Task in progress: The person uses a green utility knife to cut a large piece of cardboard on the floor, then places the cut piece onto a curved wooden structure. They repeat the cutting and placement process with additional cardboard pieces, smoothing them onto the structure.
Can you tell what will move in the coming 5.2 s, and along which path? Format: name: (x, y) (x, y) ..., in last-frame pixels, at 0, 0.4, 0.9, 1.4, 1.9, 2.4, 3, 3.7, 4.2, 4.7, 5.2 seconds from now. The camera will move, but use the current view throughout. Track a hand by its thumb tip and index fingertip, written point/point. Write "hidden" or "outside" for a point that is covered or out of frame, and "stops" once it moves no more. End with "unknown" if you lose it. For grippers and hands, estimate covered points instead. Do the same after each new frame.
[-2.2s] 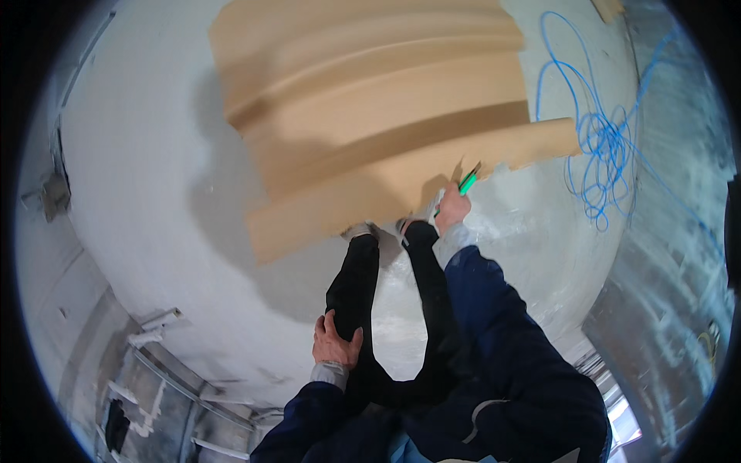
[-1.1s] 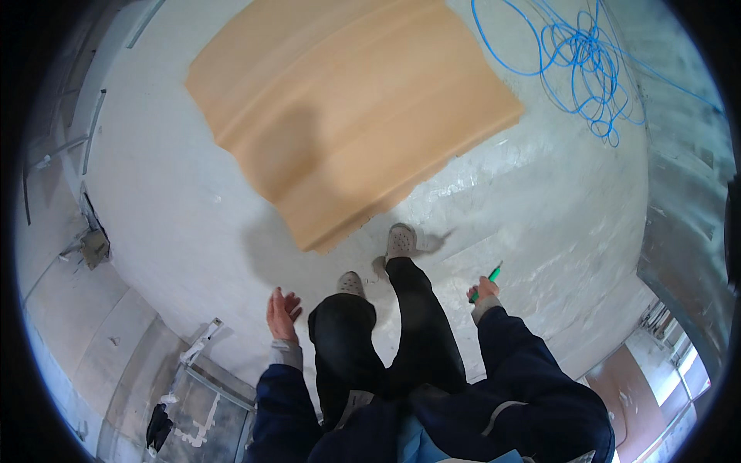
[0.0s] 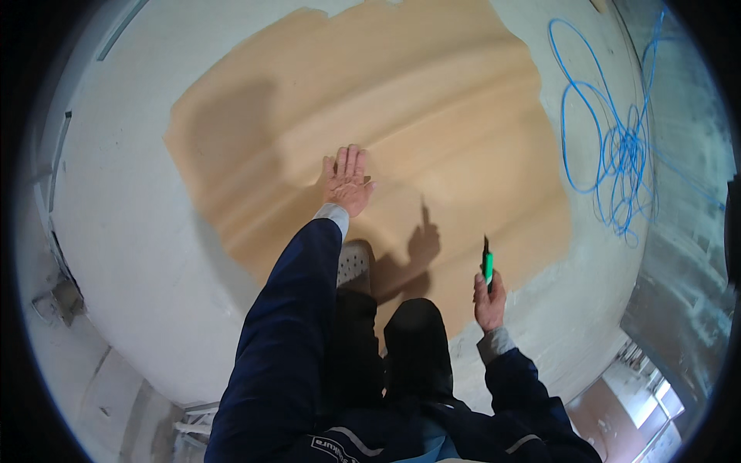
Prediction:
green utility knife: (489, 267) (411, 138) (338, 28) (339, 29) (340, 27) (337, 30) (368, 72) (420, 167) (445, 218) (443, 228) (463, 267)
left hand: (372, 179)/(359, 149) (351, 123)/(320, 83) (354, 114)/(323, 70) unknown
right hand: (478, 274)/(480, 269) (412, 155)/(417, 132) (347, 43)/(345, 25) (349, 43)/(345, 26) (350, 44)/(345, 26) (351, 46)/(343, 29) (383, 94)/(376, 72) (430, 197)/(426, 168) (453, 243)/(449, 216) (454, 257)/(447, 230) (473, 287)/(466, 266)

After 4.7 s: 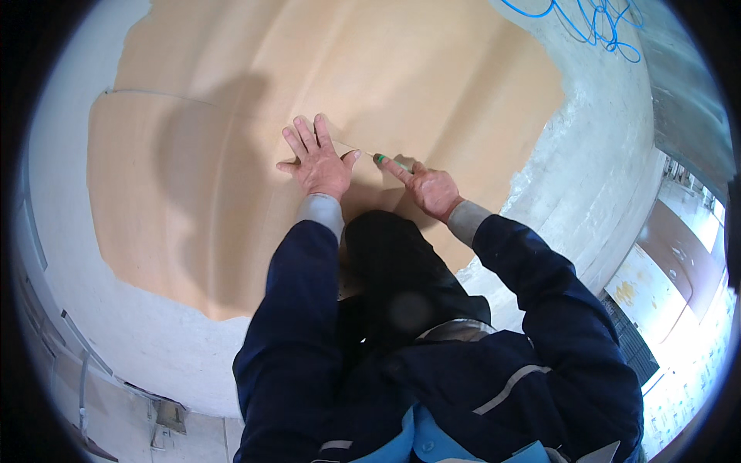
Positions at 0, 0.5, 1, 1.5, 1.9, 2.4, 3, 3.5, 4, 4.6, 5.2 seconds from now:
green utility knife: (382, 161) (440, 186) (472, 202) (517, 231) (555, 291) (520, 295) (523, 369) (568, 367) (619, 304) hidden hidden
brown corrugated cardboard sheet: (255, 208) (255, 208) (255, 208) (255, 208) (255, 208) (240, 212) (282, 289) (325, 310) (298, 368) (347, 447) outside
left hand: (350, 152)/(314, 117) (346, 149)/(310, 114) (341, 147)/(306, 111) (339, 145)/(306, 108) (310, 166)/(297, 120) (342, 224)/(341, 222) (364, 318)/(362, 312) (330, 400)/(327, 391) outside outside outside
right hand: (418, 185)/(388, 161) (466, 202)/(442, 184) (494, 219)/(474, 201) (529, 244)/(518, 227) (553, 302)/(557, 303) (513, 306)/(519, 308) (520, 382)/(519, 380) (564, 377)/(557, 381) (616, 327)/(614, 302) (581, 346)/(581, 340) (485, 437)/(476, 413)

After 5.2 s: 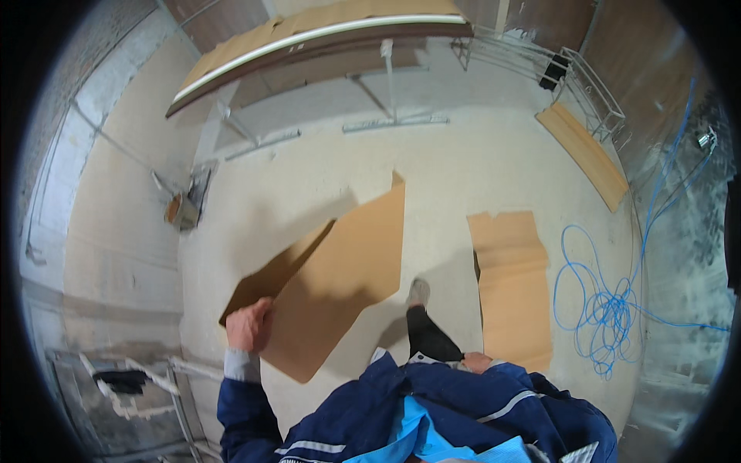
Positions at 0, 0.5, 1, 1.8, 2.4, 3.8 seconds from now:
brown corrugated cardboard sheet: (324, 284) (322, 197) (322, 126) (350, 69) (396, 97) (520, 64)
left hand: (272, 313)/(270, 305) (273, 217)/(270, 211) (298, 117)/(298, 115) (341, 53)/(341, 51) (291, 198)/(273, 211) (518, 76)/(524, 55)
right hand: (459, 375)/(459, 371) (462, 298)/(462, 299) (465, 216)/(467, 217) (415, 71)/(411, 56) (455, 41)/(463, 35) (606, 53)/(611, 55)

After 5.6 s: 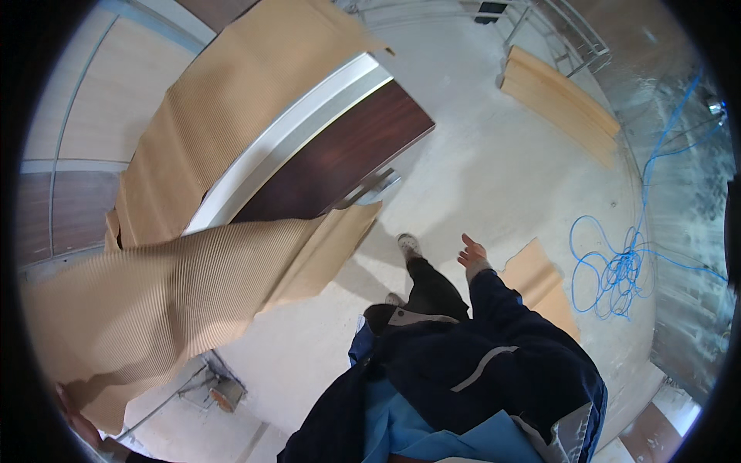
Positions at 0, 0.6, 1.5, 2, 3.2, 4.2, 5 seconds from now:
brown corrugated cardboard sheet: hidden (177, 337) (280, 279) (308, 270) (313, 267) (303, 277) (297, 277)
right hand: (463, 233)/(467, 240) (373, 240)/(376, 246) (485, 132)/(490, 148) (464, 81)/(493, 93) (332, 163)/(340, 118) (344, 137)/(346, 100) (342, 136)/(345, 97)

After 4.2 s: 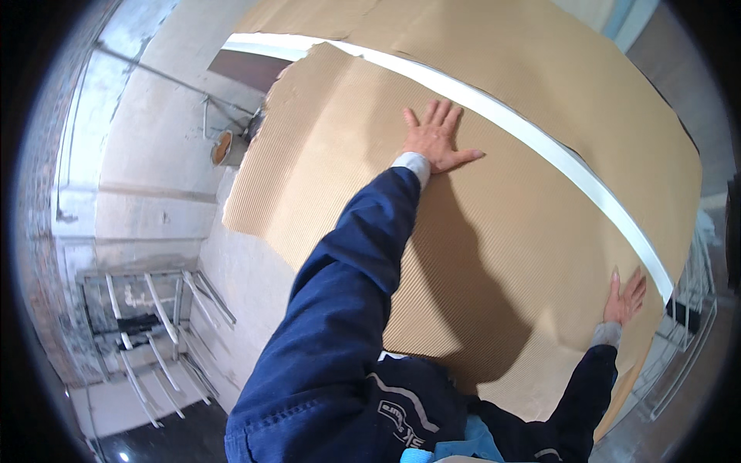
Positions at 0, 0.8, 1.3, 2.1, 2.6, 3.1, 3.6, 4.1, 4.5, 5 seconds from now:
brown corrugated cardboard sheet: (446, 231) (441, 221) (453, 223) (466, 277) (439, 366) (388, 379) (391, 367) stops
left hand: (480, 157)/(458, 106) (336, 268)/(352, 261) (302, 264)/(316, 255) (329, 199)/(338, 191) (417, 350)/(424, 333) (393, 314)/(393, 305) (304, 379)/(309, 370) (323, 336)/(327, 326) (303, 370)/(308, 362) (278, 381)/(283, 375)
right hand: (616, 276)/(641, 270) (616, 273)/(643, 266) (637, 330)/(643, 340) (474, 455)/(472, 445) outside outside/(346, 458) (269, 389)/(268, 386) (256, 409)/(259, 407) (253, 405)/(253, 402) (263, 454)/(263, 451)

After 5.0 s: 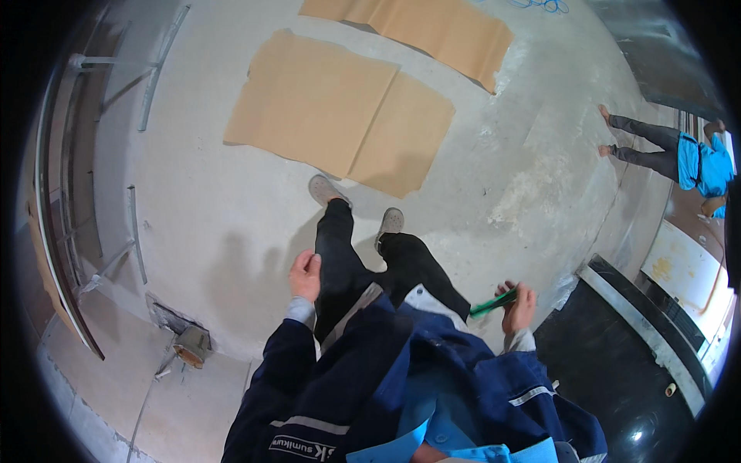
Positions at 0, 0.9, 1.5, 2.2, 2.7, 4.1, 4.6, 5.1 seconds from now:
green utility knife: (494, 303) (444, 153) (480, 175) (451, 212) (452, 185) (444, 185) (424, 172) (473, 121)
brown corrugated cardboard sheet: (338, 113) (342, 122) (352, 121) (329, 106) (329, 106) (359, 113) (351, 109) (351, 121)
left hand: (317, 257)/(312, 251) (283, 153)/(284, 156) (268, 151)/(269, 155) (293, 132)/(268, 122) (283, 130)/(255, 126) (244, 131)/(251, 124) (230, 130)/(237, 122) (164, 136)/(165, 133)
right hand: (524, 283)/(517, 284) (432, 149)/(439, 153) (469, 172)/(476, 175) (448, 202)/(446, 202) (450, 187)/(451, 184) (430, 187)/(440, 194) (417, 178)/(424, 182) (459, 130)/(456, 120)

